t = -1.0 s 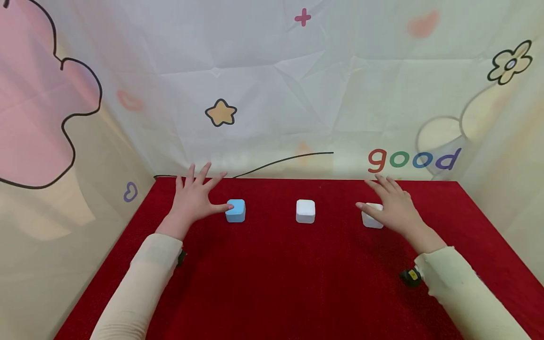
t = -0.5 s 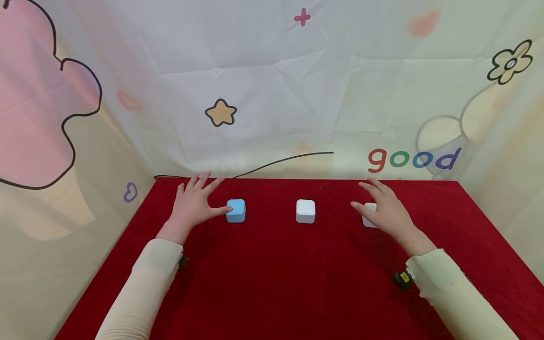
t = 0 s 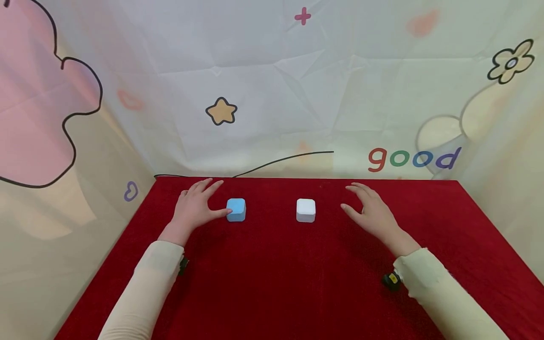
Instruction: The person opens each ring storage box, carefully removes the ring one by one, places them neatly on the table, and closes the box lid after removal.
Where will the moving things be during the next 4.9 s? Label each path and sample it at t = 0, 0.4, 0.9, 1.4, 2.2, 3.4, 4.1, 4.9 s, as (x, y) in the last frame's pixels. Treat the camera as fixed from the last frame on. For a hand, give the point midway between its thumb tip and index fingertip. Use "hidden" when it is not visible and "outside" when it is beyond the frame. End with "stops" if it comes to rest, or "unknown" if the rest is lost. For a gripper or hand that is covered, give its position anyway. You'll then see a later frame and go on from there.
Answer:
left hand: (231, 194) (229, 198) (230, 203) (230, 205) (231, 207) (234, 206) stops
right hand: (343, 196) (334, 197) (322, 200) (310, 201) (286, 202) (257, 205) (251, 206) (245, 205)

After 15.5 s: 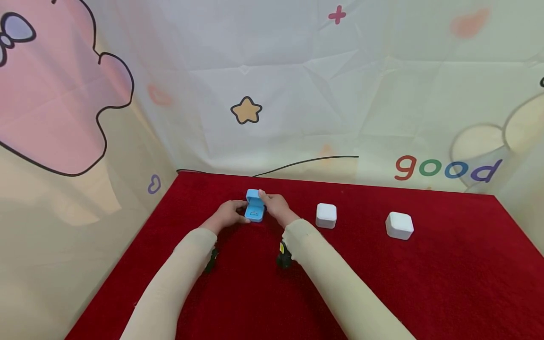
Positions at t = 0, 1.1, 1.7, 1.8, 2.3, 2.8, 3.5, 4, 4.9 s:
right hand: (266, 193) (266, 193) (272, 193) (273, 193) (267, 203) (263, 208) (261, 210) stops

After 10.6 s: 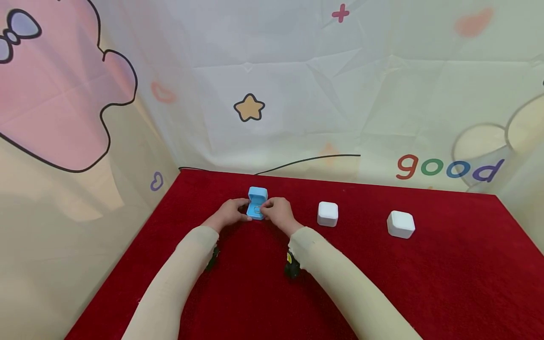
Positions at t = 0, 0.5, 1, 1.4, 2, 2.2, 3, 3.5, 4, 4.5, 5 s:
small metal ring: (258, 210) (257, 209) (256, 207) (257, 206) (256, 206) (256, 208) (253, 216) (249, 222) (248, 226) (245, 231) (244, 235)
right hand: (264, 207) (263, 206) (263, 205) (263, 203) (264, 203) (263, 205) (260, 213) (258, 218) (256, 221) (253, 226) (252, 230)

